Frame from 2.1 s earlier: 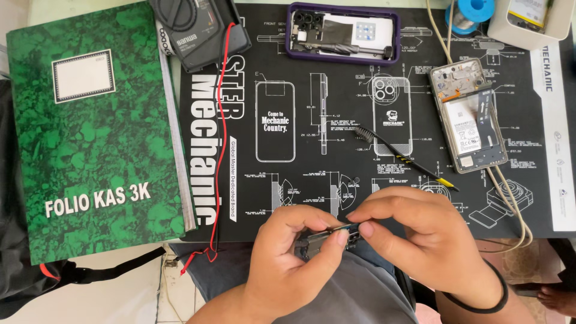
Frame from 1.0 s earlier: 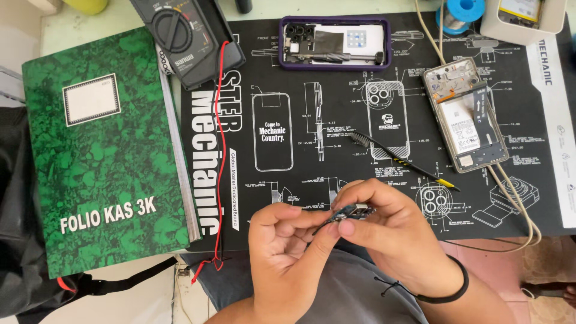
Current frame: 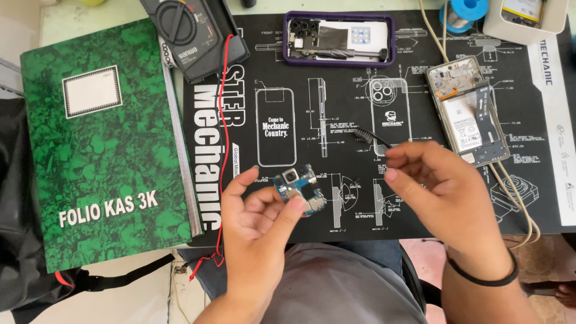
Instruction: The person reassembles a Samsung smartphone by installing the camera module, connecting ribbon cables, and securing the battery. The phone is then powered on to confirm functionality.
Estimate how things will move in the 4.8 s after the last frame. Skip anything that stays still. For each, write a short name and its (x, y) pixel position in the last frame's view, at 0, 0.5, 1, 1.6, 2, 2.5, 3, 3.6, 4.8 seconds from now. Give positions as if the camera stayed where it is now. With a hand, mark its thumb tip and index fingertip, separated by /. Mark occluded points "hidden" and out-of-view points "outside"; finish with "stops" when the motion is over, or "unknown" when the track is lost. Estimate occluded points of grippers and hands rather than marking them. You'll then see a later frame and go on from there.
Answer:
blue phone motherboard with cameras: (300, 190) (303, 188) (314, 195) (312, 196) (314, 194) (331, 203) (336, 195) (342, 193) (364, 167)
left hand: (295, 205)/(259, 171) (303, 201)/(279, 174) (309, 209)/(292, 168) (313, 217)/(292, 162) (312, 209)/(286, 166) (322, 212)/(281, 176) (321, 205)/(265, 181) (325, 207)/(269, 159) (329, 204)/(262, 137)
right hand: (387, 175)/(387, 154) (371, 185)/(370, 176) (374, 190)/(378, 178) (326, 194)/(332, 175) (332, 201)/(333, 184) (363, 212)/(361, 156) (363, 203)/(361, 142) (370, 203)/(371, 132) (406, 153)/(390, 107)

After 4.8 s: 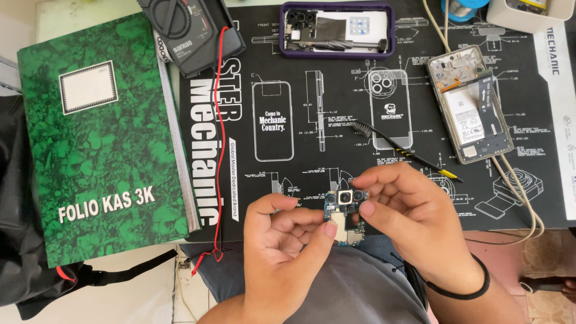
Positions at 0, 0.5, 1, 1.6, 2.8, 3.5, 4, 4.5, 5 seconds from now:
blue phone motherboard with cameras: (345, 214) (341, 220) (340, 220) (339, 222) (334, 217) (328, 217) (326, 211) stops
left hand: (328, 232)/(295, 197) (322, 233)/(295, 209) (325, 237)/(312, 212) (327, 240)/(321, 213) (321, 230)/(316, 205) (322, 226)/(307, 191) (314, 221)/(298, 187) (314, 220)/(296, 185) (310, 222)/(288, 190)
right hand: (365, 207)/(359, 183) (354, 225)/(357, 194) (351, 224)/(354, 197) (351, 223)/(352, 197) (346, 218)/(348, 194) (340, 223)/(341, 198) (338, 215)/(340, 191) stops

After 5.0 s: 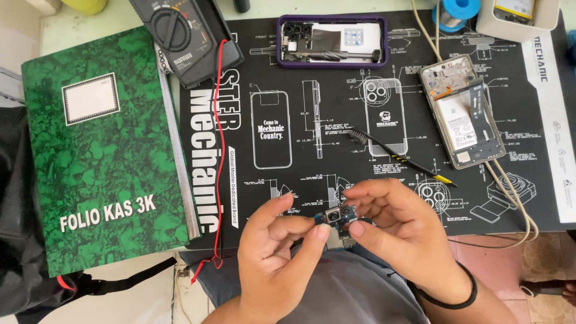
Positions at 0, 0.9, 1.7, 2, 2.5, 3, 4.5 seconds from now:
blue phone motherboard with cameras: (337, 224) (326, 203) (300, 193) (272, 193) (269, 198) (301, 210) (287, 197)
open phone frame with battery: (463, 112) (463, 112) (462, 105) (368, 173) (330, 201) stops
left hand: (319, 239)/(290, 201) (334, 218)/(320, 183) (308, 204)/(291, 175) (285, 205)/(259, 178) (281, 212)/(252, 184) (315, 235)/(286, 196) (276, 220)/(273, 200)
right hand: (357, 231)/(352, 197) (420, 162)/(434, 131) (444, 142)/(506, 72) (378, 213)/(389, 141) (341, 229)/(330, 170) (332, 200)/(319, 182) (293, 177)/(281, 173)

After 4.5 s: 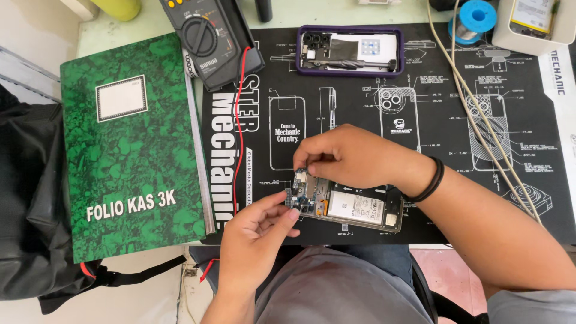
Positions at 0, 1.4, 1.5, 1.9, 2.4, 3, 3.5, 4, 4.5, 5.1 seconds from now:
left hand: (292, 215)/(288, 195) (298, 208)/(296, 187) (298, 208)/(296, 186) (296, 208)/(296, 185) (298, 210)/(298, 188) (296, 204)/(296, 184) (298, 209)/(299, 188) (299, 207)/(299, 188) (303, 203)/(301, 185) (302, 203)/(302, 183)
right hand: (311, 172)/(300, 167) (325, 168)/(313, 169) (324, 167)/(315, 168) (327, 168)/(322, 167) (326, 166)/(318, 165) (333, 171)/(328, 167) (329, 177)/(327, 168) (330, 171)/(328, 160) (334, 170)/(322, 160) (316, 175)/(312, 161)

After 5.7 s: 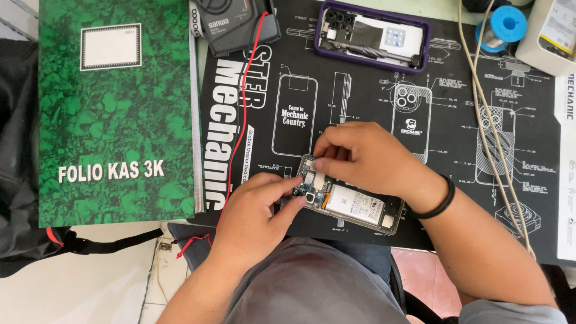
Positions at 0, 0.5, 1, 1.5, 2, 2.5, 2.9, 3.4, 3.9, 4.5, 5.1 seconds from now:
left hand: (302, 201)/(300, 180) (300, 169)/(307, 150) (287, 175)/(298, 153) (292, 184)/(290, 144) (292, 182)/(292, 144) (302, 172)/(294, 138) (303, 169)/(295, 137) (302, 168)/(295, 140) (306, 169)/(294, 143) (304, 169)/(291, 153) (300, 167)/(291, 156)
right hand: (317, 165)/(318, 154) (323, 213)/(332, 194) (323, 201)/(328, 190) (318, 179)/(305, 169) (318, 185)/(303, 172) (316, 208)/(311, 178) (312, 221)/(317, 180) (306, 221)/(313, 184) (313, 213)/(319, 177) (385, 55)/(380, 45) (387, 68)/(384, 59)

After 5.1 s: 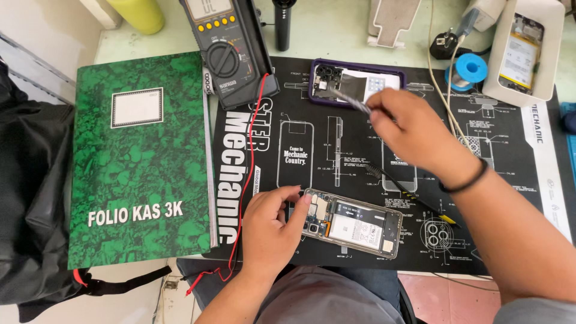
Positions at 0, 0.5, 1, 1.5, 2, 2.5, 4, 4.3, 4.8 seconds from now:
gray precision screwdriver: (362, 106) (376, 204) (389, 234) (381, 243) (378, 248) (405, 221) (326, 221) hidden hidden
left hand: (308, 201)/(299, 191) (329, 218)/(321, 197) (342, 242)/(343, 230) (333, 251)/(335, 238) (336, 255)/(336, 246) (303, 200)/(289, 169) (321, 216)/(314, 163) stops
right hand: (374, 114)/(371, 107) (393, 211)/(386, 205) (398, 238)/(391, 233) (389, 244)/(380, 244) (390, 247)/(379, 248) (416, 234)/(407, 219) (350, 244)/(352, 238) (342, 239)/(343, 232) (338, 240)/(346, 227)

